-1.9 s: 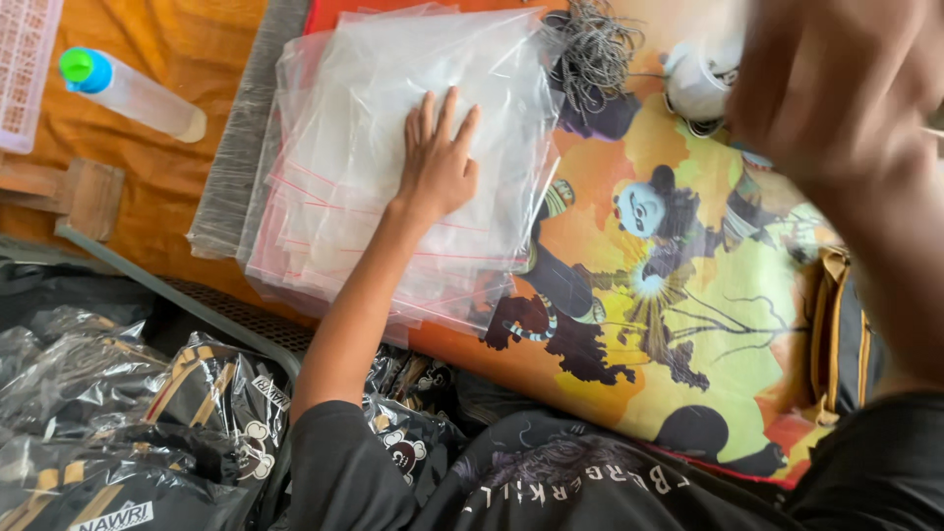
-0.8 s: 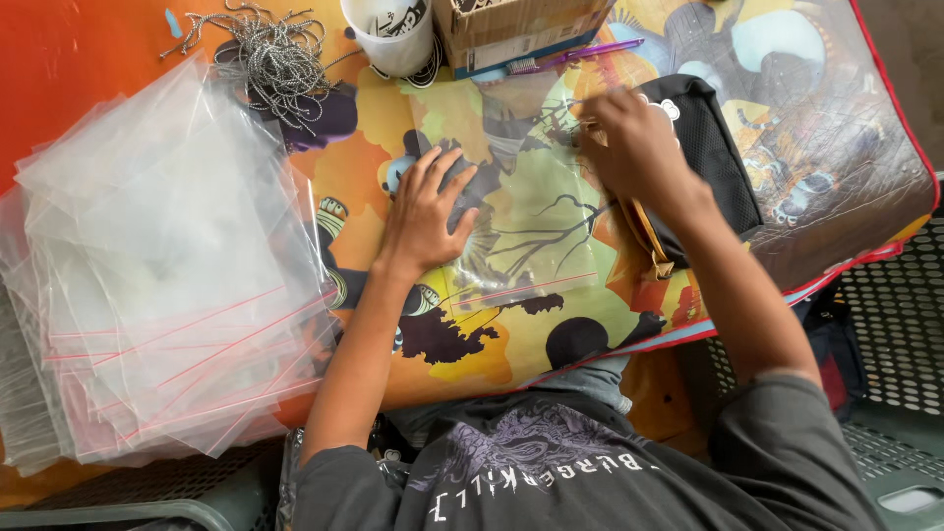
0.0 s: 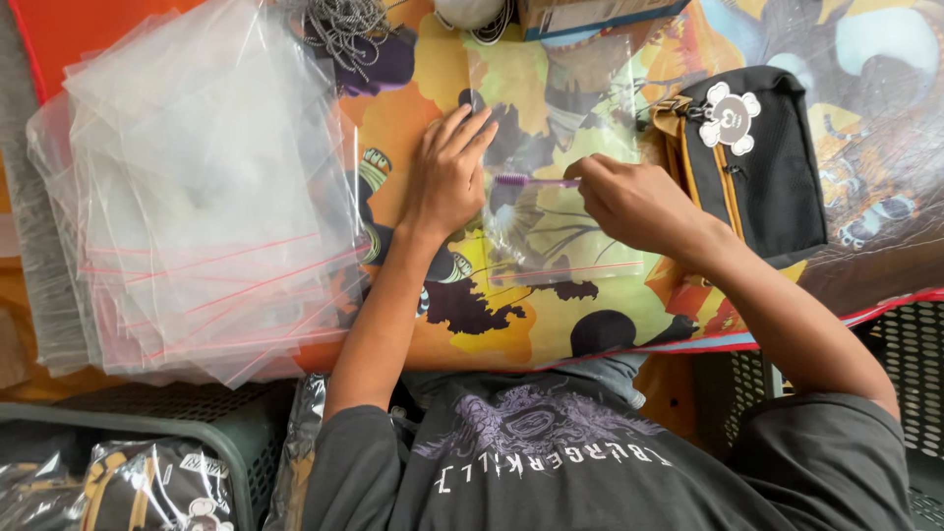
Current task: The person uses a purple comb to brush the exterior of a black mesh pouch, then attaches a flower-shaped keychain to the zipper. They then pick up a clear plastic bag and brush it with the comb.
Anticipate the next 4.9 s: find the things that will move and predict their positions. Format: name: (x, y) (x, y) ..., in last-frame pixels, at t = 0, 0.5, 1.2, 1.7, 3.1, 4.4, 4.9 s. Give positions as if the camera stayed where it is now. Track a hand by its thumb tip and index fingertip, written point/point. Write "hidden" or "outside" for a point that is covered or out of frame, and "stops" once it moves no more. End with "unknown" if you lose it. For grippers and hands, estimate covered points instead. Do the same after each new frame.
purple pen-like comb: (538, 181) (542, 280) (539, 222) (505, 53) (510, 152) (610, 161) (613, 193)
left hand: (471, 158)/(496, 123) (477, 158)/(496, 126) (489, 200)/(484, 126) (504, 239)/(490, 159) (506, 247)/(496, 179) stops
right hand: (586, 186)/(579, 177) (584, 278)/(586, 286) (590, 223)/(571, 223) (540, 74)/(534, 70) (541, 178)/(530, 165) (625, 219)/(622, 184) (621, 250)/(621, 211)

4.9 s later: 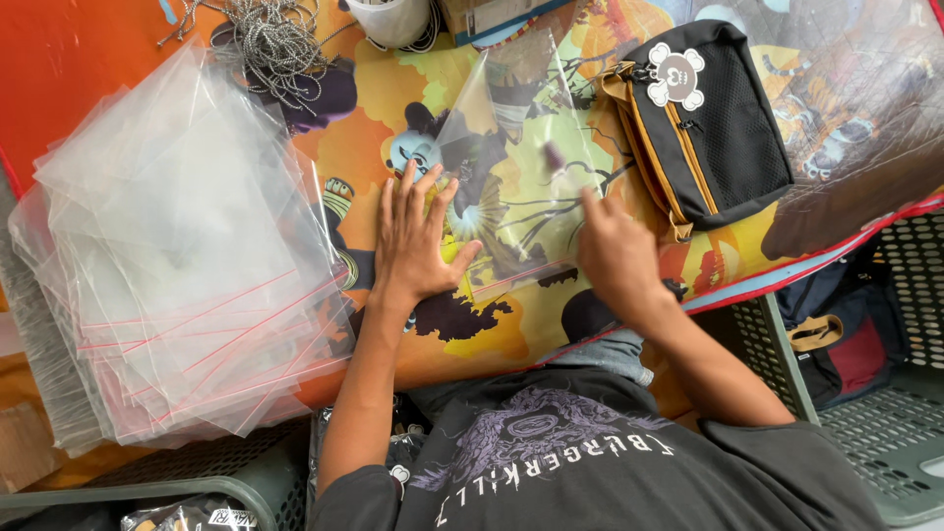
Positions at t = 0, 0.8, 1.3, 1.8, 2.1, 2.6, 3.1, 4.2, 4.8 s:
clear plastic zip bag: (524, 170) (524, 170) (524, 170) (524, 170) (524, 170) (524, 170) (524, 170) (539, 197) (512, 186)
purple pen-like comb: (566, 174) (618, 221) (579, 277) (565, 245) (534, 235) (490, 283) (489, 234) (633, 135) (582, 79)
left hand: (479, 247)/(456, 184) (481, 246)/(458, 183) (483, 246)/(460, 182) (477, 246)/(458, 185) (461, 229)/(455, 185) (450, 229)/(453, 185) (452, 255)/(452, 185) (462, 210)/(470, 230) (447, 185)/(428, 166)
right hand: (591, 228)/(582, 191) (632, 272)/(628, 244) (605, 323)/(594, 300) (603, 285)/(586, 263) (578, 268)/(557, 247) (540, 290)/(519, 285) (540, 227)/(521, 235) (618, 150)/(616, 162) (564, 154)/(580, 134)

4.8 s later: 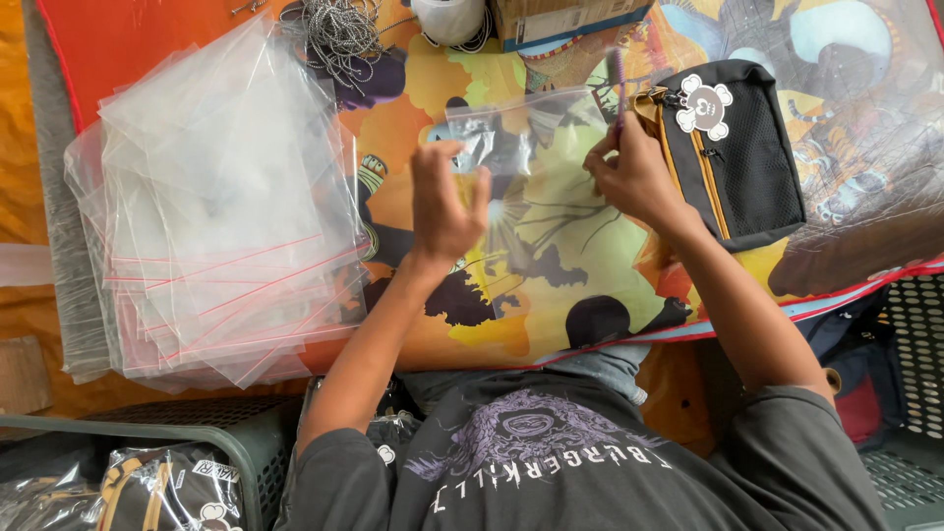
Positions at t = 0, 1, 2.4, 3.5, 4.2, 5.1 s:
purple pen-like comb: (619, 91) (524, 262) (541, 115) (526, 213) (600, 230) (667, 284)
left hand: (480, 169)/(465, 148) (474, 200)/(485, 160) (493, 215)/(462, 144) (495, 215)/(475, 153) stops
right hand: (592, 161)/(610, 144) (571, 281)/(574, 281) (580, 141)/(565, 127) (565, 242)/(547, 231) (619, 279)/(612, 259) (679, 327)/(675, 315)

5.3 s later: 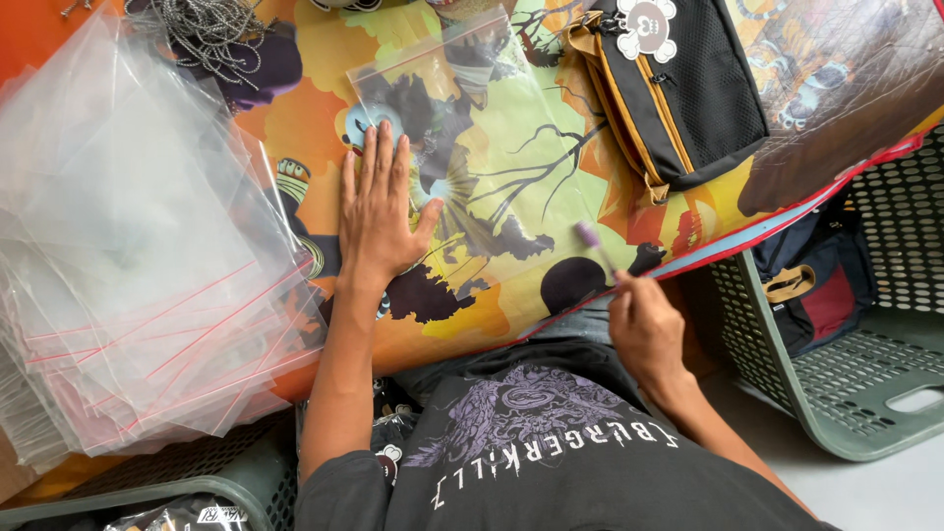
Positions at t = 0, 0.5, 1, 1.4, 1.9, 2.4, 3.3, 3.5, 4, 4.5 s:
clear plastic zip bag: (472, 150) (472, 150) (472, 150) (472, 150) (472, 150) (472, 150) (505, 212) (497, 210) (489, 205) (471, 177)
purple pen-like comb: (602, 254) (589, 230) (501, 299) (479, 263) (438, 202) (471, 131) outside stops
left hand: (442, 202)/(405, 137) (440, 203)/(403, 138) (438, 200)/(401, 136) (434, 202)/(396, 139) (457, 226)/(381, 133) (451, 231)/(456, 193) (430, 189)/(441, 199) (375, 183)/(427, 196) (490, 239)/(492, 211) (443, 191)/(416, 145)
right hand: (623, 291)/(615, 288) (620, 263)/(609, 260) (549, 321)/(529, 309) (538, 274)/(518, 263) (495, 195)/(487, 193) outside (587, 141)/(541, 175) (541, 167)/(544, 175) (527, 164)/(529, 167) (498, 215)/(492, 150)

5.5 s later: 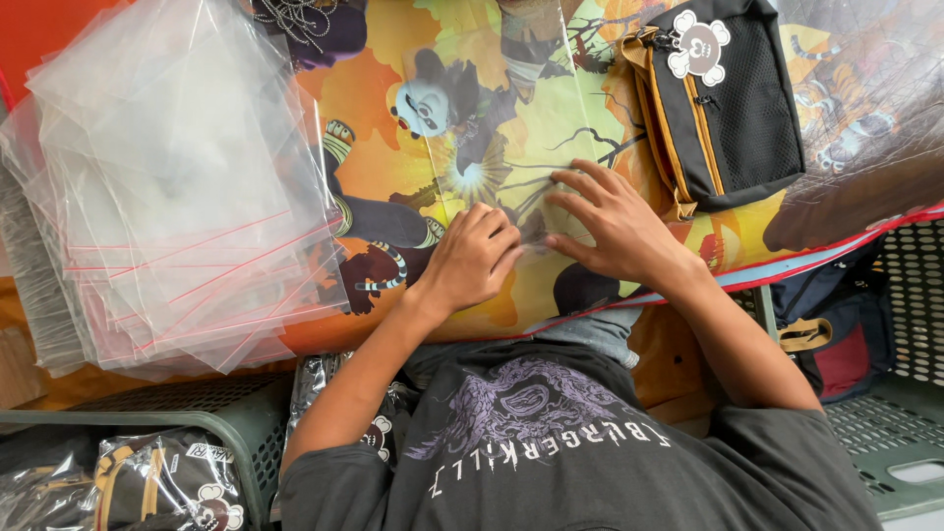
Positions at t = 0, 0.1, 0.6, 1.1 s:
clear plastic zip bag: (506, 148) (507, 147) (518, 131) (521, 122)
left hand: (523, 247)/(509, 248) (516, 233)/(508, 237) (525, 230)/(517, 233) (530, 238)/(512, 225)

